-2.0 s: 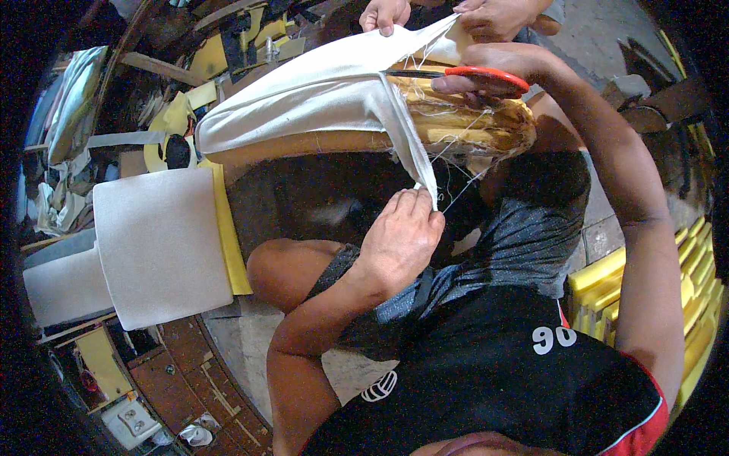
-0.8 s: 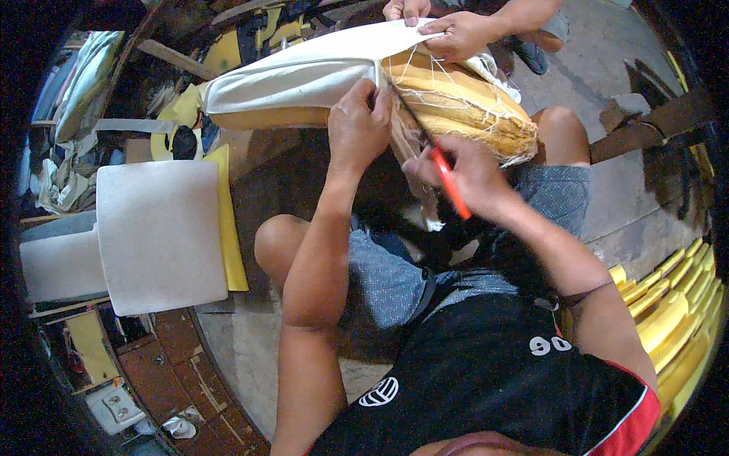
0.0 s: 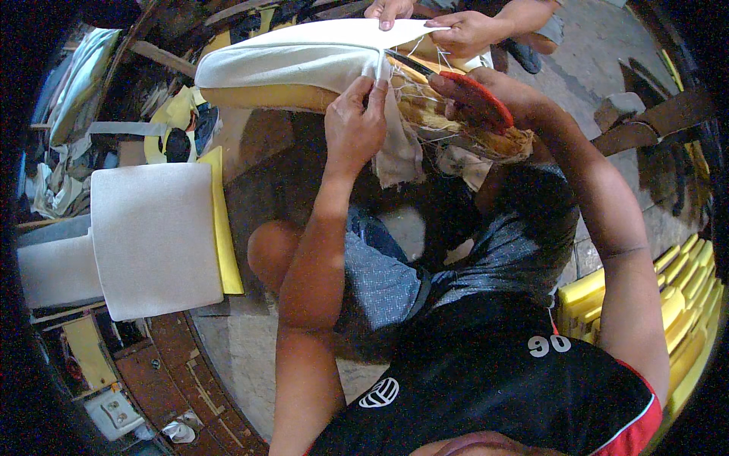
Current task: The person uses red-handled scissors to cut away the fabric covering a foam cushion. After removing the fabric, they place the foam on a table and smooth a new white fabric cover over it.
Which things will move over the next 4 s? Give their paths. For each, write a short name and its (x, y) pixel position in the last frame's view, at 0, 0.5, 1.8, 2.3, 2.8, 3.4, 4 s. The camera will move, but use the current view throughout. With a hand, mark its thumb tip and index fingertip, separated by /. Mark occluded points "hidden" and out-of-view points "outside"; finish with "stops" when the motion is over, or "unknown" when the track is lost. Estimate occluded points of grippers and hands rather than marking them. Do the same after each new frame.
red-handled scissors: (450, 82) (447, 79) (447, 77) (439, 76) (417, 65) (415, 64) (410, 60)
white fabric cover: (308, 55) (311, 51) (305, 49) (302, 48) (299, 48) (296, 48) (291, 44)
long white fabric strip: (395, 142) (398, 140) (391, 134) (381, 134) (378, 134) (364, 138) (350, 138)
left hand: (385, 82)/(377, 91) (385, 85)/(375, 93) (370, 92)/(365, 103) (357, 104)/(357, 116) (352, 105)/(354, 118) (341, 111)/(339, 129) (328, 117)/(324, 136)
right hand: (439, 79)/(451, 112) (431, 77)/(448, 110) (434, 63)/(441, 102) (421, 67)/(428, 99) (398, 54)/(412, 89) (390, 49)/(409, 93) (394, 51)/(403, 82)

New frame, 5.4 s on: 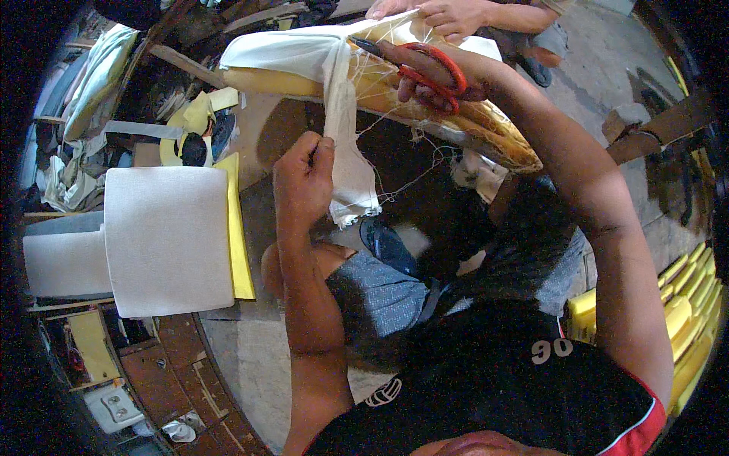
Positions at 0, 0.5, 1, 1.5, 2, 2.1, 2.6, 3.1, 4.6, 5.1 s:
red-handled scissors: (412, 65) (405, 59) (394, 54) (382, 54) (373, 51) (369, 50) (372, 51) (373, 44) (360, 97) (388, 36)
white fabric cover: (302, 51) (298, 45) (285, 41) (273, 46) (267, 44) (267, 41) (263, 37) (268, 31) (285, 14) (285, 15)
long white fabric strip: (346, 148) (334, 147) (328, 146) (314, 150) (299, 159) (301, 159) (301, 156) (303, 151) (359, 139) (335, 136)
left hand: (329, 138)/(322, 155) (315, 143)/(309, 161) (308, 150)/(303, 167) (294, 162)/(289, 180) (275, 176)/(270, 195) (277, 178)/(272, 197) (278, 173)/(275, 191) (280, 171)/(277, 189) (317, 61)/(312, 66) (305, 71)/(302, 75)
right hand: (389, 44)/(402, 85) (381, 46)/(393, 79) (368, 41)/(383, 75) (361, 36)/(373, 75) (345, 38)/(365, 78) (340, 35)/(359, 76) (353, 25)/(367, 72) (356, 38)/(366, 65) (353, 116)/(374, 106) (362, 27)/(381, 65)

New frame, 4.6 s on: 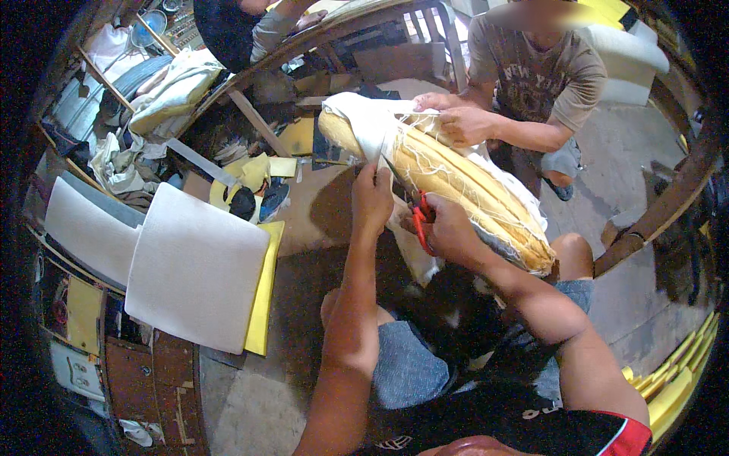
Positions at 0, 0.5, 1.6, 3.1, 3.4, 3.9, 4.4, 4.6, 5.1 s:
red-handled scissors: (415, 205) (443, 159) (435, 152) (552, 262) (556, 270) (538, 304) (511, 301) (496, 293) (510, 280)
white fabric cover: (367, 120) (366, 119) (367, 128) (481, 231) (490, 232) (498, 233) (496, 226) (497, 214) (499, 213)
long white fabric strip: (408, 239) (389, 233) (367, 238) (479, 294) (483, 300) (490, 309) (470, 320) (460, 319) (480, 308)
left hand: (388, 169)/(381, 171) (376, 175)/(372, 177) (350, 193)/(352, 195) (463, 324)/(453, 320) (466, 332)/(456, 328) (481, 344)/(470, 338) (486, 280)/(481, 283) (503, 246)/(494, 249) (495, 246)/(486, 248)
right hand: (407, 220)/(423, 214) (426, 150)/(434, 181) (424, 163)/(415, 154) (544, 263)/(555, 283) (545, 271)/(560, 291) (522, 305)/(525, 324) (491, 309)/(498, 313) (480, 304)/(484, 304) (495, 288)/(501, 295)

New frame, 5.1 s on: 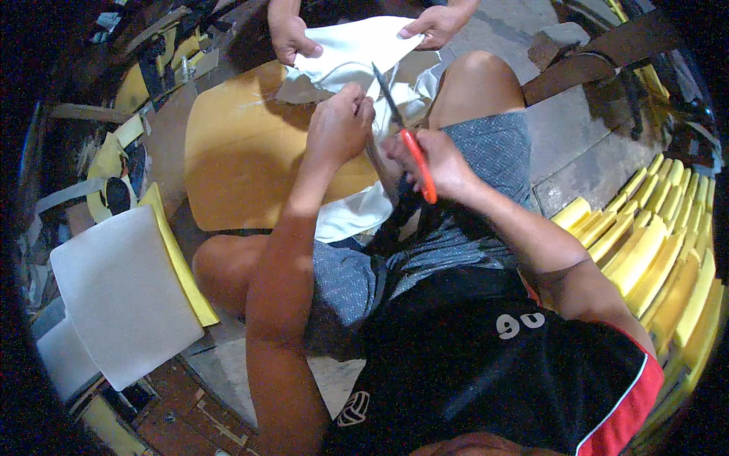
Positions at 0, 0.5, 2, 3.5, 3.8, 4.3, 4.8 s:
red-handled scissors: (406, 135) (410, 127) (404, 115) (397, 108) (394, 109) (386, 103) (386, 107)
long white fabric strip: (378, 182) (370, 181) (367, 176) (355, 176) (345, 175) stops
left hand: (368, 98)/(358, 104) (350, 100)/(340, 106) (339, 108)/(330, 111) (312, 126)/(302, 129) (298, 140)/(291, 145) (301, 140)/(294, 141) (296, 148)/(287, 151)
right hand: (387, 153)/(400, 156) (389, 115)/(404, 155) (380, 103)/(399, 144) (373, 103)/(397, 142) (370, 103)/(393, 139) (361, 95)/(384, 134) (362, 101)/(382, 137)

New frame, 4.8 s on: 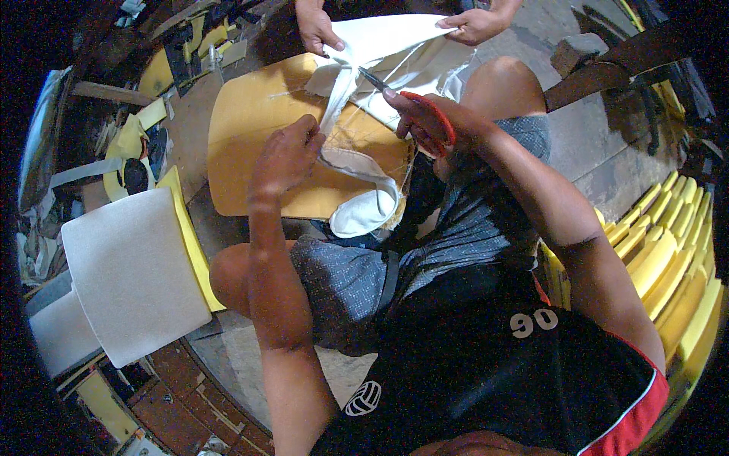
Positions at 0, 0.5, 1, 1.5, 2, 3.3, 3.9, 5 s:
red-handled scissors: (412, 104) (407, 111) (403, 103) (402, 105) (398, 102) (378, 124) (346, 81) hidden
white fabric cover: (390, 51) (392, 52) (391, 49) (395, 47) (397, 47) (363, 71) (363, 71) hidden
long white fabric strip: (364, 166) (359, 167) (356, 169) (350, 172) (349, 173) (246, 173) (213, 169) (257, 185)
left hand: (322, 138)/(312, 140) (314, 145)/(305, 144) (314, 146)/(307, 145) (302, 157)/(294, 158) (307, 155)/(300, 155) (136, 192)/(139, 180) (135, 192)/(123, 188) (226, 119)/(187, 110)
right hand: (390, 95)/(406, 133) (382, 107)/(409, 136) (374, 92)/(391, 123) (374, 97)/(398, 135) (375, 88)/(393, 127) (359, 137)/(365, 130) (338, 90)/(350, 81) unknown

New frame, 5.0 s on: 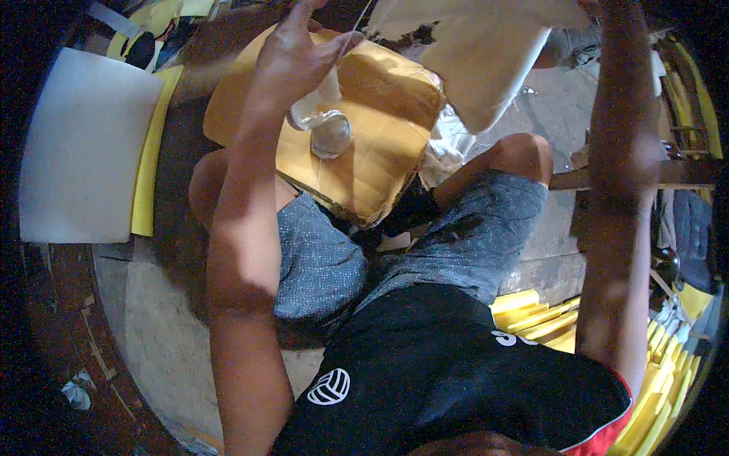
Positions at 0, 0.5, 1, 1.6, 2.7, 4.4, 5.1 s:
red-handled scissors: hidden hidden hidden (325, 21) (515, 85) (538, 98) (536, 102)
white fabric cover: hidden (460, 39) (394, 77) (326, 108) (347, 110) stops
long white fabric strip: (319, 108) (339, 117) (265, 88) (205, 70) outside (508, 82) hidden
left hand: (353, 35)/(316, 2) outside (313, 90)/(306, 49) (215, 111)/(200, 95) unknown

